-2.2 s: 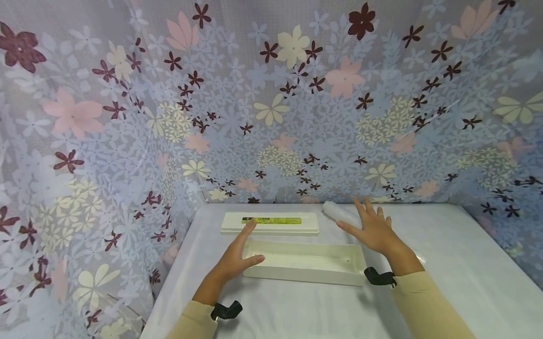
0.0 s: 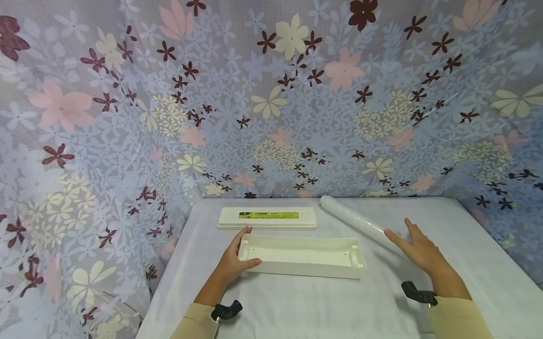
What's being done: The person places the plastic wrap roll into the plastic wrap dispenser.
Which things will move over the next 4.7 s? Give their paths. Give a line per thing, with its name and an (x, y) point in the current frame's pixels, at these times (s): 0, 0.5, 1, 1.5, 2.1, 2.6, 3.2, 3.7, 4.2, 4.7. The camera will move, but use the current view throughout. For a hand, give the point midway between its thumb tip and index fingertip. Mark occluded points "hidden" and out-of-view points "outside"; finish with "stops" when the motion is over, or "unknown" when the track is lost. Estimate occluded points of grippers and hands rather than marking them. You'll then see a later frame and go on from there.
right hand: (404, 224) (405, 232) (400, 237) (400, 239) (400, 240) (399, 239) (401, 238) (404, 238) (407, 236) (408, 234)

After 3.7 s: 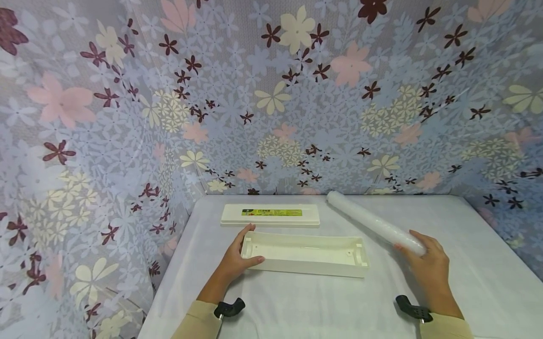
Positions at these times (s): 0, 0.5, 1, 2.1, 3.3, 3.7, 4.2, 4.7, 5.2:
plastic wrap roll: (374, 221) (376, 220) (378, 218) (379, 211) (374, 206) (371, 205) (369, 205) stops
right hand: (410, 237) (412, 236) (414, 234) (415, 226) (413, 221) (410, 220) stops

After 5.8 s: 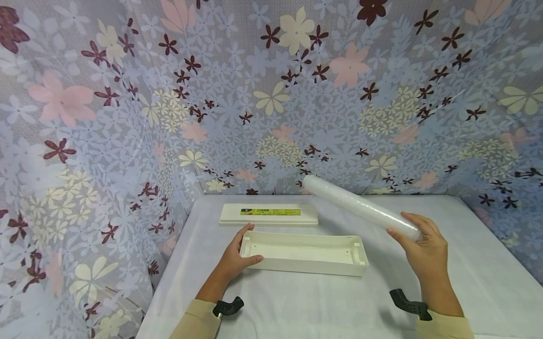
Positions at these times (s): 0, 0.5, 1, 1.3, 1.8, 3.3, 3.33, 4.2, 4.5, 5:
plastic wrap roll: (361, 206) (357, 208) (354, 211) (351, 212) (347, 215) (336, 225) (335, 225) (327, 231) (324, 232) (318, 236)
right hand: (401, 219) (398, 221) (395, 223) (394, 225) (390, 226) (380, 230) (379, 230) (371, 234) (368, 234) (363, 236)

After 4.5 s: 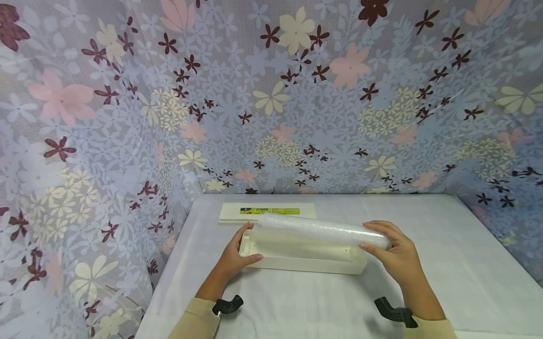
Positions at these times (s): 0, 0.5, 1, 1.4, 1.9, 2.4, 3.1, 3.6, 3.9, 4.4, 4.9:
plastic wrap roll: (323, 231) (318, 235) (312, 237) (308, 239) (305, 243) (303, 244) stops
right hand: (367, 233) (362, 235) (356, 236) (352, 238) (348, 240) (345, 241) (343, 240) (342, 240) (341, 241) stops

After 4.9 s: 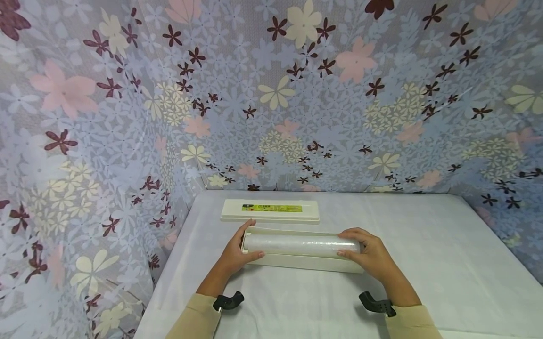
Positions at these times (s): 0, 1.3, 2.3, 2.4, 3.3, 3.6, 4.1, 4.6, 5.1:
right hand: (344, 243) (345, 247) (345, 248) (345, 248) (353, 242) stops

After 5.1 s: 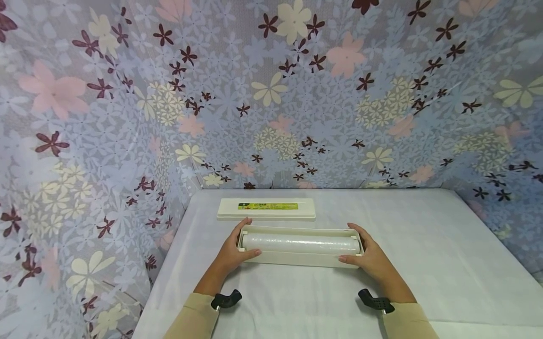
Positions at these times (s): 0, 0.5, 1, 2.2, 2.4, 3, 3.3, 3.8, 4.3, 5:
left hand: (261, 232) (261, 231) (261, 231) (234, 204) (240, 202) (238, 208) (239, 207) (243, 206) (245, 208) (245, 211)

